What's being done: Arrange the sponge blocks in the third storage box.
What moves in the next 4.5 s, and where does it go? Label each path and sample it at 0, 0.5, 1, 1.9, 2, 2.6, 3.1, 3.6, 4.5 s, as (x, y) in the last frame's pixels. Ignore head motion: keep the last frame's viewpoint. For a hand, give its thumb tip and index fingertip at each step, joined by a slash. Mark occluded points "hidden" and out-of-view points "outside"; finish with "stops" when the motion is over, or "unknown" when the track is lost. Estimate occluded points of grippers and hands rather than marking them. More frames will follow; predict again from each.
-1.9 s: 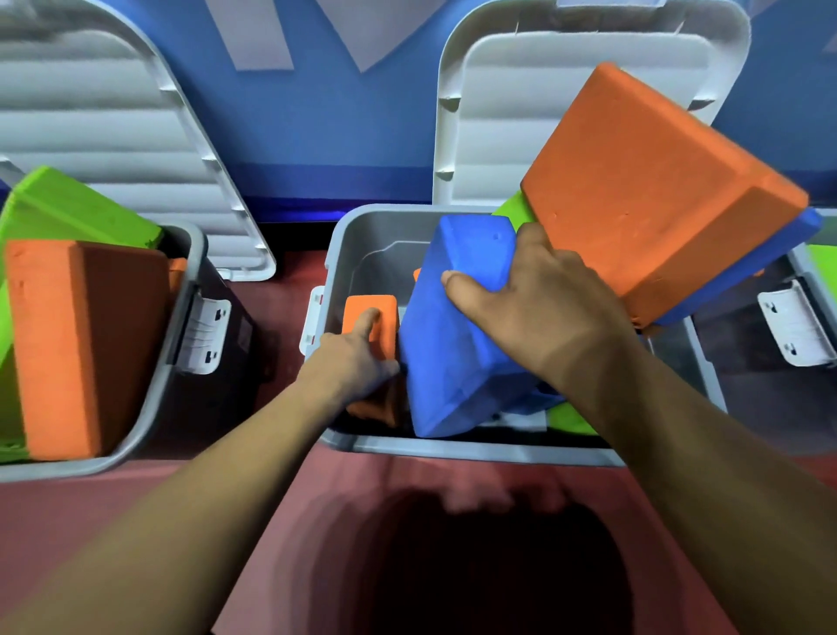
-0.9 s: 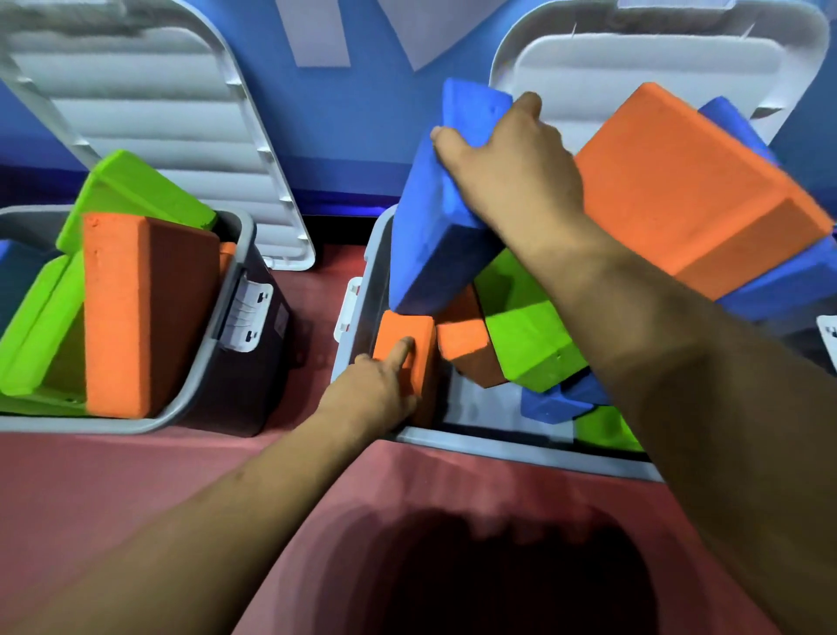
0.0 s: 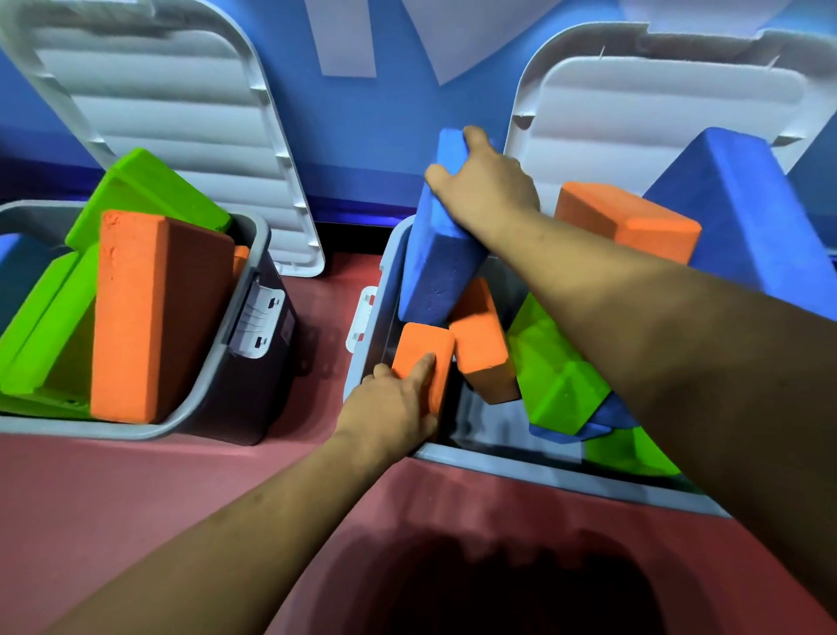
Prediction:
blue sponge block: (438, 236) (419, 238) (438, 207) (440, 238) (434, 245) (443, 277) stops
orange sponge block: (424, 360) (425, 369) (422, 382) (422, 382) (422, 382) (422, 382) (435, 388) (431, 380) (431, 380)
orange sponge block: (481, 340) (481, 340) (481, 340) (505, 327) (500, 330) (495, 380) (489, 388) (479, 386) (479, 386)
orange sponge block: (628, 229) (628, 229) (628, 229) (628, 229) (628, 229) (628, 229) (628, 229) (618, 324) (541, 259)
left hand: (432, 407)/(430, 343) (430, 370)/(411, 350) (447, 263)/(406, 191) (449, 289)/(425, 252) (441, 293)/(418, 259) (439, 311)/(427, 295) (432, 353)/(433, 306) (506, 393)/(464, 322) (484, 419)/(446, 307)
right hand: (442, 167)/(468, 138) (412, 162)/(439, 138) (479, 199)/(490, 182) (477, 339)/(502, 298) (480, 335)/(507, 296) (465, 400)/(488, 358) (471, 401)/(481, 374) (572, 336)/(622, 308) (528, 191)/(571, 170)

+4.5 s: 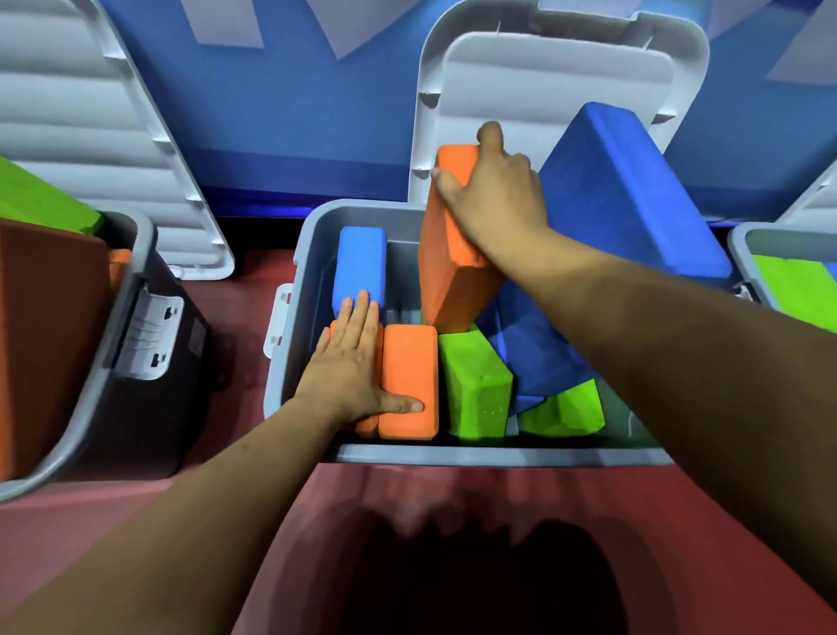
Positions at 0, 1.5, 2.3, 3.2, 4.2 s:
orange sponge block: (458, 238) (415, 268) (415, 268) (415, 268) (421, 279)
green sponge block: (473, 382) (464, 361) (465, 385) stops
left hand: (420, 409)/(370, 298) (420, 401)/(372, 303) (419, 400)/(371, 304) (399, 313)/(389, 278) (361, 301)/(370, 284)
right hand: (440, 169)/(480, 146) (453, 385)/(489, 377) (448, 340)/(482, 322) (464, 346)/(486, 325) (419, 293)/(437, 300)

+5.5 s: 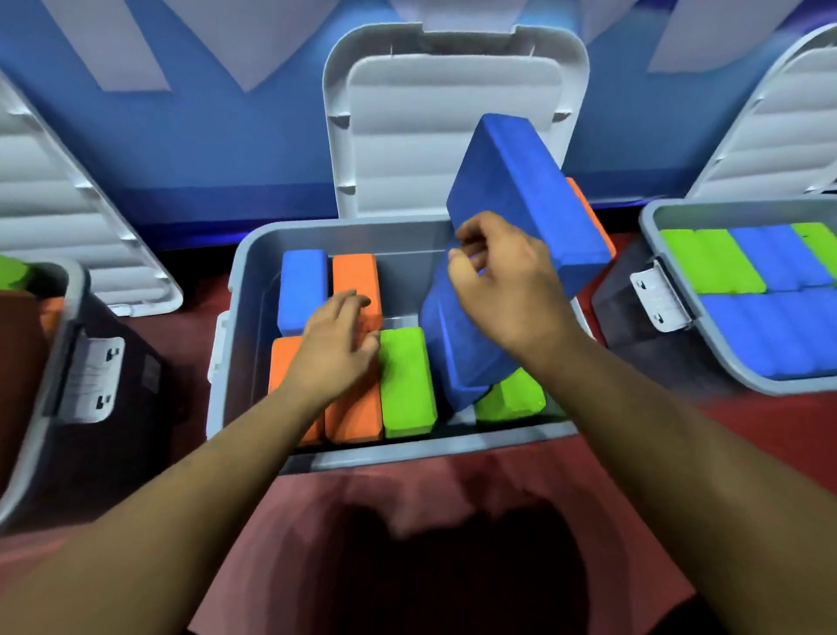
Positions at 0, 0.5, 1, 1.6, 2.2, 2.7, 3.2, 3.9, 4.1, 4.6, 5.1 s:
blue sponge block: (527, 196) (510, 218) (415, 217) (404, 235) (387, 263) (404, 293) stops
blue sponge block: (464, 327) (464, 327) (464, 327) (464, 327) (464, 327) (447, 292) (463, 303) (438, 237) (361, 262) (352, 299) (355, 298)
orange sponge block: (591, 220) (591, 220) (591, 220) (591, 220) (591, 220) (591, 220) (591, 220) (591, 220) (591, 220) (511, 231) (530, 257)
left hand: (380, 332)/(366, 303) (424, 392)/(412, 340) (406, 388)/(383, 328) (407, 389)/(384, 335) (406, 390)/(384, 335) (406, 390)/(385, 333) (406, 391)/(386, 333) (373, 314)/(376, 312) (331, 275)/(315, 260) (359, 345)/(342, 309) (364, 344)/(348, 313)
right hand: (456, 249)/(459, 240) (511, 266)/(580, 213) (405, 169)/(442, 141) (377, 165)/(400, 152) (385, 239)/(405, 218) (415, 302)/(435, 244) (471, 311)/(506, 275) (473, 218)/(517, 209) (400, 284)/(429, 299) (474, 261)/(531, 195) (534, 248)/(579, 238)

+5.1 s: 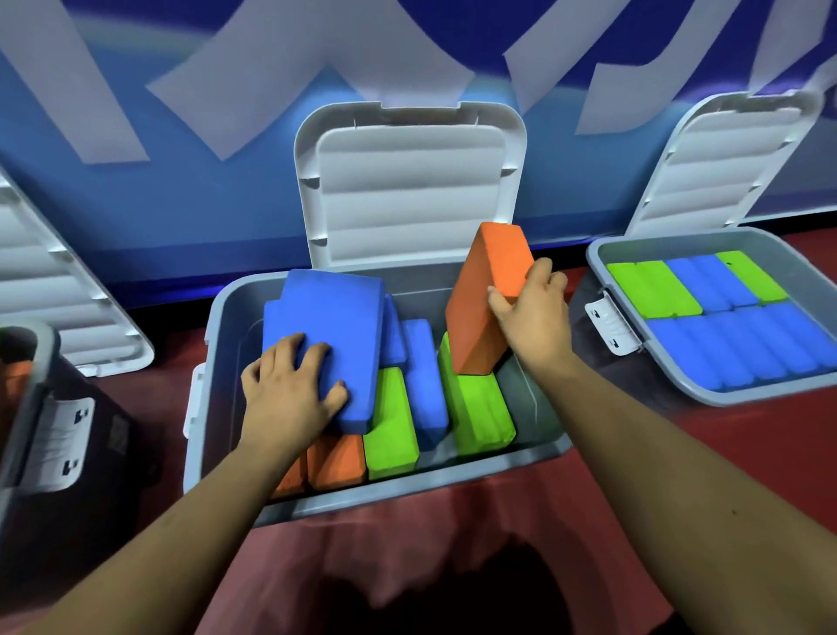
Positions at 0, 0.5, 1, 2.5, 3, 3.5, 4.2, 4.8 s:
blue sponge block: (330, 343) (323, 397) stops
orange sponge block: (488, 296) (374, 271) (315, 298) stops
blue sponge block: (424, 380) (424, 380) (424, 380) (437, 395) (437, 416) stops
left hand: (341, 387)/(323, 357) (312, 282)/(277, 279) (309, 307)/(256, 276) (377, 445)/(398, 398) (382, 445)/(392, 407) (419, 449)/(429, 425) (417, 450)/(429, 426) (412, 449)/(427, 425)
right hand: (491, 287)/(530, 277) (452, 276)/(463, 283) (384, 331)/(387, 361) (426, 357)/(441, 360) (438, 410)/(448, 424) (476, 388)/(501, 369) (476, 370)/(498, 351) (467, 377)/(480, 366)

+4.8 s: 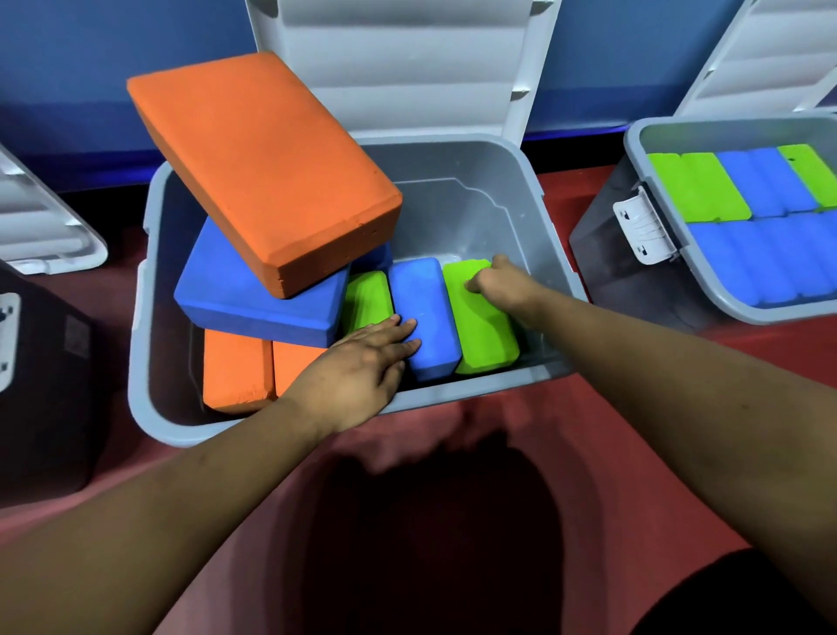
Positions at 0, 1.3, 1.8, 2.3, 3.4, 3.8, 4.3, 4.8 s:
blue sponge block: (259, 291) (254, 231) (276, 233) (273, 223) (248, 181) (421, 99) (502, 174) (466, 198)
orange sponge block: (264, 170) (399, 100) (448, 162) (424, 179) (406, 211) stops
left hand: (400, 361)/(419, 336) (361, 270)/(321, 200) (348, 303)/(337, 249) (343, 291)/(316, 230) (241, 186)/(170, 198) (380, 338)/(354, 272) (385, 338)/(356, 263) (390, 341)/(363, 265)
right hand: (468, 283)/(484, 272) (440, 97)/(516, 22) (460, 104)/(530, 56) (398, 101)/(447, 88) (285, 224)/(311, 224) (455, 76)/(498, 45) (511, 81)/(546, 68) (461, 158)/(482, 160)

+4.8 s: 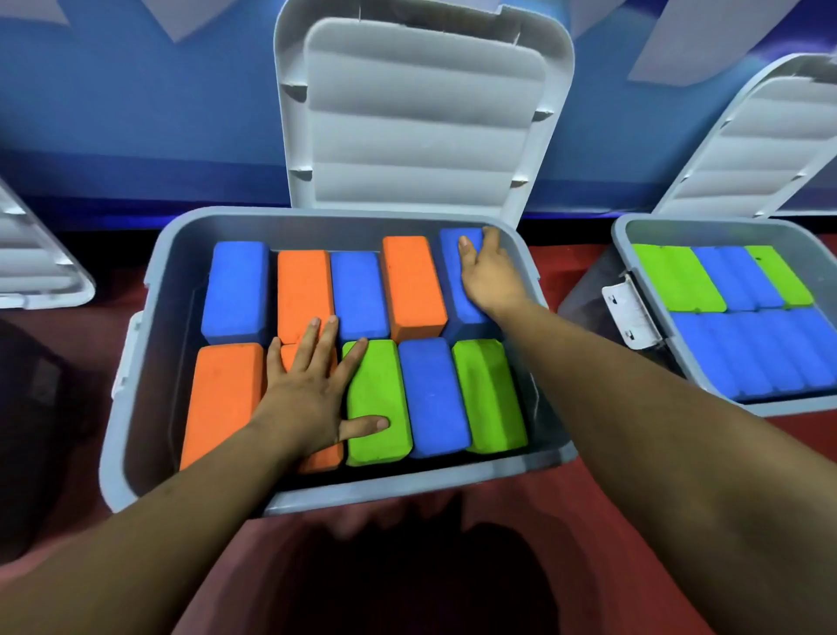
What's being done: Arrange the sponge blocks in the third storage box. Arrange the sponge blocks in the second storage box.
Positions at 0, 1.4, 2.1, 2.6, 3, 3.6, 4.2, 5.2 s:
left hand: (386, 419)/(362, 333) (312, 354)/(292, 300) (328, 368)/(296, 305) (320, 368)/(304, 313) (287, 341)/(247, 279) unknown
right hand: (465, 239)/(484, 240) (415, 315)/(428, 278) (396, 341)/(416, 293) (407, 334)/(411, 297) (415, 319)/(451, 280) unknown

